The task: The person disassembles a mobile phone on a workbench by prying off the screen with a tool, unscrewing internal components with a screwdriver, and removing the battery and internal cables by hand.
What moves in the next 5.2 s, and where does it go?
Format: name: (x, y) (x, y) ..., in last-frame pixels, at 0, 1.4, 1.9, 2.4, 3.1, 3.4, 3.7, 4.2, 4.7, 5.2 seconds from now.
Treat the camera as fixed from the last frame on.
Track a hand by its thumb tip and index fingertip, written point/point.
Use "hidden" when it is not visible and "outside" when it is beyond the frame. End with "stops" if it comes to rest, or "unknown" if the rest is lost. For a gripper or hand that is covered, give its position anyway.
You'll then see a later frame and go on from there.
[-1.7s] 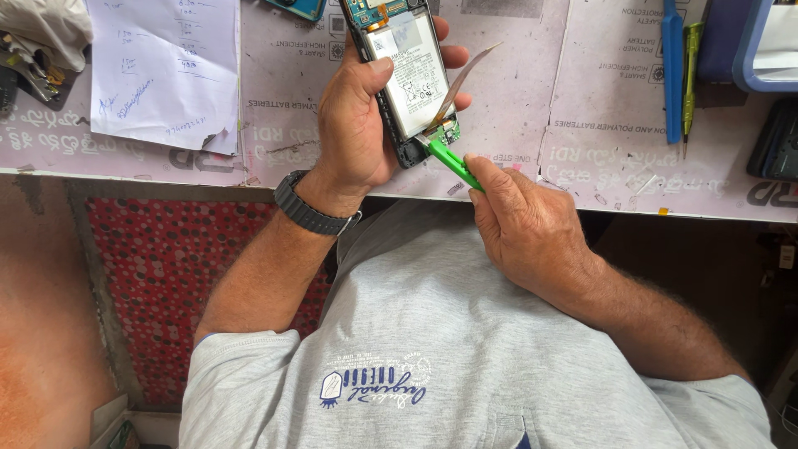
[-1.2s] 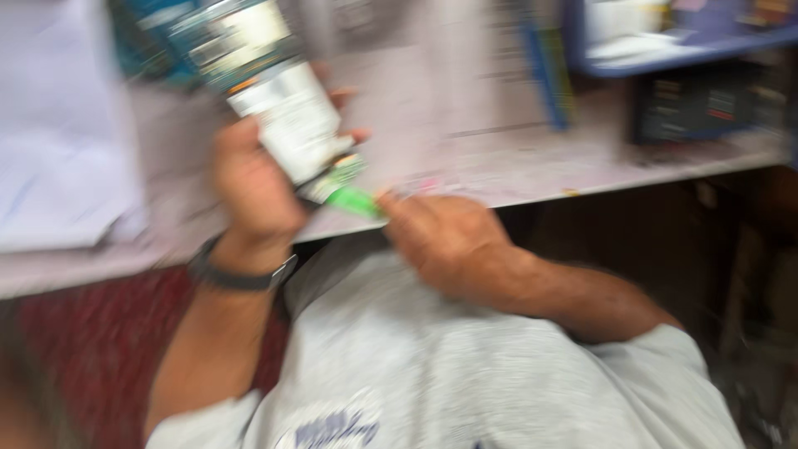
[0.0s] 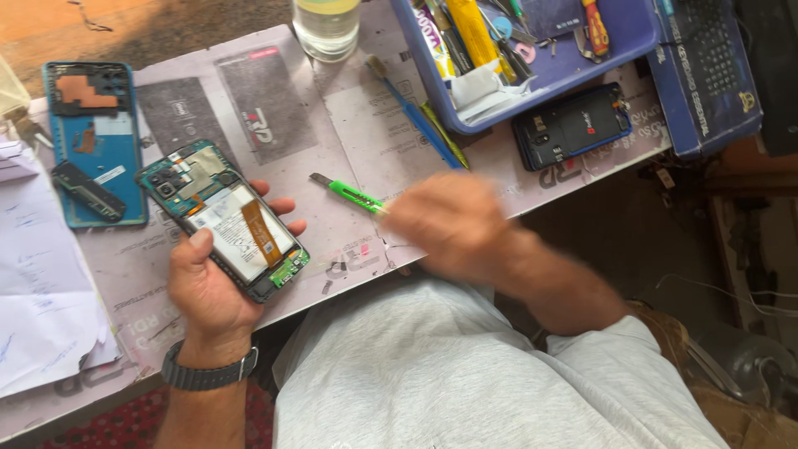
opened smartphone body: (224, 221) (231, 223) (238, 228) (233, 229) (211, 233) (201, 236) (198, 237) (203, 236) stops
white phone battery: (242, 233) (247, 233) (247, 232) (243, 235) (223, 235) (213, 238) (213, 240) (214, 236) (219, 235) (221, 237)
yellow tester screwdriver: hidden hidden (352, 283) (320, 282) (314, 284) stops
left hand: (207, 228)/(235, 176) (212, 237)/(232, 187) (208, 230)/(241, 191) (202, 231)/(228, 188) (176, 238)/(207, 195) (152, 245)/(203, 199) (151, 246)/(200, 198) (152, 242)/(203, 199) (159, 240)/(209, 192) (161, 239)/(214, 197)

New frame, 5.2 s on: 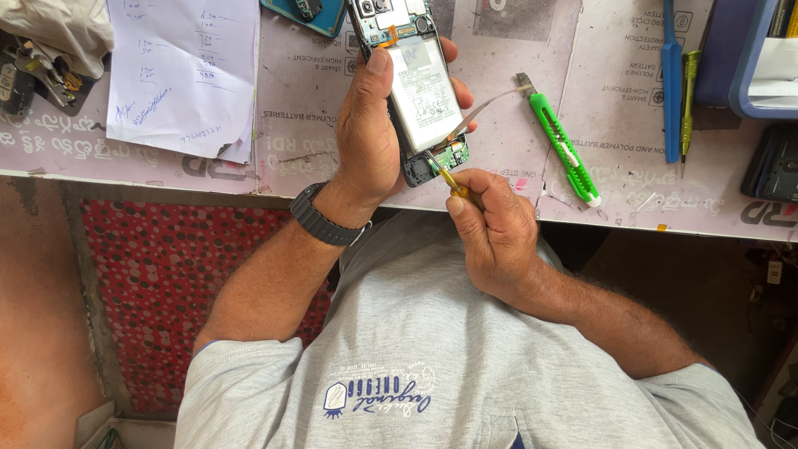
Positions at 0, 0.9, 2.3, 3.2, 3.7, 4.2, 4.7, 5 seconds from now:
opened smartphone body: (409, 85) (406, 85) (413, 82) (402, 76) (436, 81) (427, 78) stops
white phone battery: (421, 94) (425, 94) (444, 92) (439, 89) (469, 115) (543, 71) (580, 42) (520, 91)
yellow tester screwdriver: (459, 191) (459, 191) (469, 191) (494, 220) (541, 87) (655, 57) (657, 147) (532, 211)
left hand: (375, 59)/(435, 44) (373, 61)/(434, 43) (381, 60)/(439, 42) (369, 55)/(440, 47) (405, 67)/(468, 54) (388, 61)/(464, 53) (384, 54)/(471, 45) (454, 107)/(476, 58)
right hand: (453, 198)/(454, 181) (456, 198)/(457, 182) (464, 200)/(462, 185) (492, 222)/(491, 207) (492, 107)/(498, 85) (579, 75)/(589, 31) (598, 79)/(621, 65) (521, 162)/(524, 146)

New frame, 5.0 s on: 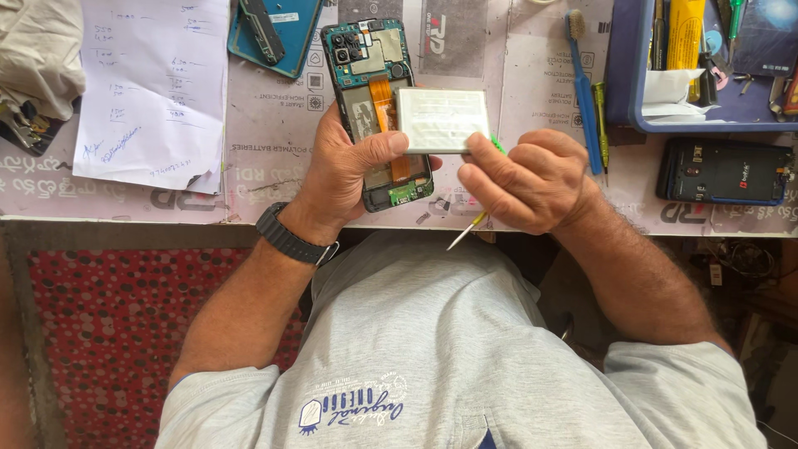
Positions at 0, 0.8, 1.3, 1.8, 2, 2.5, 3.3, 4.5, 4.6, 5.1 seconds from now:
opened smartphone body: (378, 115) (374, 116) (256, 125) (350, 150) (378, 144) (370, 150) (389, 149) (386, 146) stops
white phone battery: (443, 121) (434, 129) (421, 56) (353, 50) stops
yellow tester screwdriver: (478, 222) (472, 182) (499, 38) (519, 137) (551, 99) (471, 137) (506, 132) stops
left hand: (401, 139)/(417, 98) (406, 141)/(409, 90) (249, 137)/(284, 87) (289, 132)/(379, 110) (307, 123)/(405, 117) (301, 120)/(400, 116) (340, 130)/(409, 127) (325, 124)/(407, 130) (324, 123)/(407, 128) (380, 169)/(408, 131)
right hand: (467, 182)/(466, 167) (473, 123)/(455, 113) (452, 63)/(461, 21) (505, 146)/(517, 121) (520, 117)/(543, 88) (461, 144)/(464, 116) (402, 159)/(402, 113) (422, 169)/(428, 173) (424, 189)/(431, 197) (412, 201)/(409, 196)

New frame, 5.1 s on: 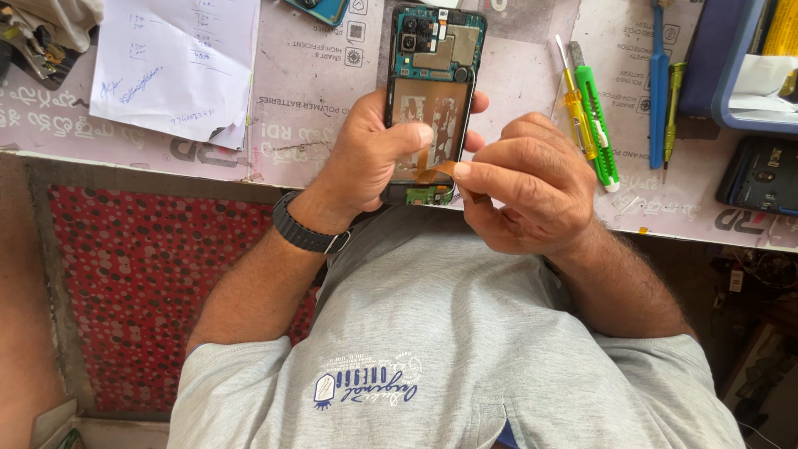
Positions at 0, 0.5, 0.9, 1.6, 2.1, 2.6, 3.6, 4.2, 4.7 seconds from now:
opened smartphone body: (431, 106) (431, 119) (425, 118) (414, 115) (406, 105) (419, 98) (435, 108) (436, 122) (437, 119)
left hand: (426, 132)/(463, 92) (379, 86)/(450, 98) (366, 77)/(444, 84) (347, 79)/(442, 81) (328, 82)/(431, 74) (342, 74)/(446, 66) (385, 76)/(463, 83) (397, 98)/(465, 94) (399, 94)/(471, 92)
right hand: (458, 173)/(462, 167) (438, 174)/(452, 144) (423, 180)/(440, 147) (470, 159)/(505, 141) (435, 185)/(448, 106) (440, 183)/(445, 105) (459, 126)/(476, 73) (496, 82)/(505, 76) (568, 81)/(554, 16)

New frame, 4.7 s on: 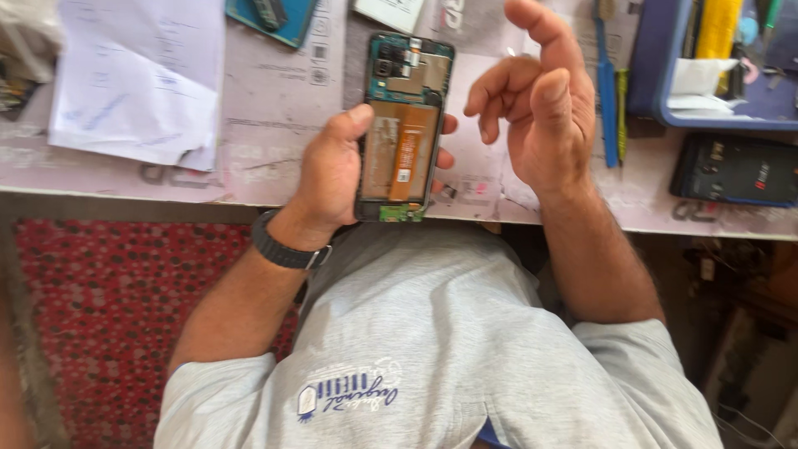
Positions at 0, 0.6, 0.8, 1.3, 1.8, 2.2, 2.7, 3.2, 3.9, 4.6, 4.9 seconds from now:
opened smartphone body: (405, 128) (408, 128) (408, 127) (395, 124) (394, 121) (393, 121) (392, 119) (397, 118) (403, 91) (410, 109) (394, 114)
yellow tester screwdriver: (510, 112) (510, 112) (510, 112) (510, 112) (510, 112) (510, 112) (510, 112) (510, 112) (553, 88) (572, 85) (531, 119)
left hand: (367, 107)/(436, 102) (362, 107)/(427, 110) (362, 105)/(427, 109) (347, 92)/(418, 99) (341, 91)/(414, 91) (337, 91)/(412, 88) (338, 91)/(410, 90) (341, 87)/(417, 88) (358, 62)/(432, 62) (363, 71)/(438, 73) (346, 91)/(421, 88)
right hand: (520, 85)/(504, 27) (443, 145)/(425, 144) (430, 161)/(419, 152) (424, 168)/(405, 159) (406, 177)/(407, 164) (411, 197)/(400, 183) (414, 195)/(395, 190) (430, 157)/(424, 152) (535, 103)/(552, 97) (548, 105)/(555, 78) (542, 132)/(536, 98)

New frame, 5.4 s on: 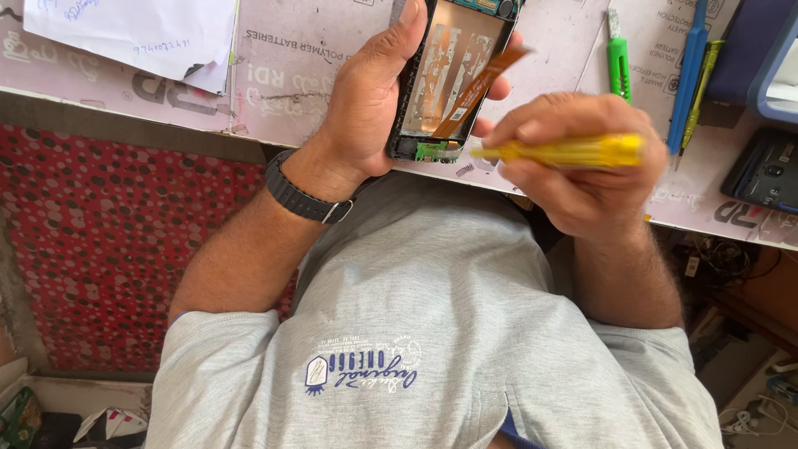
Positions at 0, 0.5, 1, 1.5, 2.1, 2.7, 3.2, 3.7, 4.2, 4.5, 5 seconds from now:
yellow tester screwdriver: (555, 152) (572, 144) (557, 132) (615, 66) (571, 61) (668, 46) (666, 41) (699, 35) (742, 31) (728, 24) (674, 76)
left hand: (400, 9)/(489, 31) (397, 5)/(485, 25) (393, 3)/(485, 26) (403, 1)/(496, 33) (404, 1)/(494, 26) outside/(492, 13) outside/(496, 8) outside/(503, 11) outside/(501, 9) outside/(502, 9) (408, 3)/(487, 11)
right hand: (506, 162)/(508, 131) (528, 140)/(552, 107) (508, 129)/(528, 105) (554, 75)/(587, 46) (521, 69)/(547, 44) (598, 39)/(633, 12) (598, 36)/(640, 12) (616, 22)/(653, 6) (672, 28)/(687, 10) (666, 39)/outside (616, 88)/(647, 40)

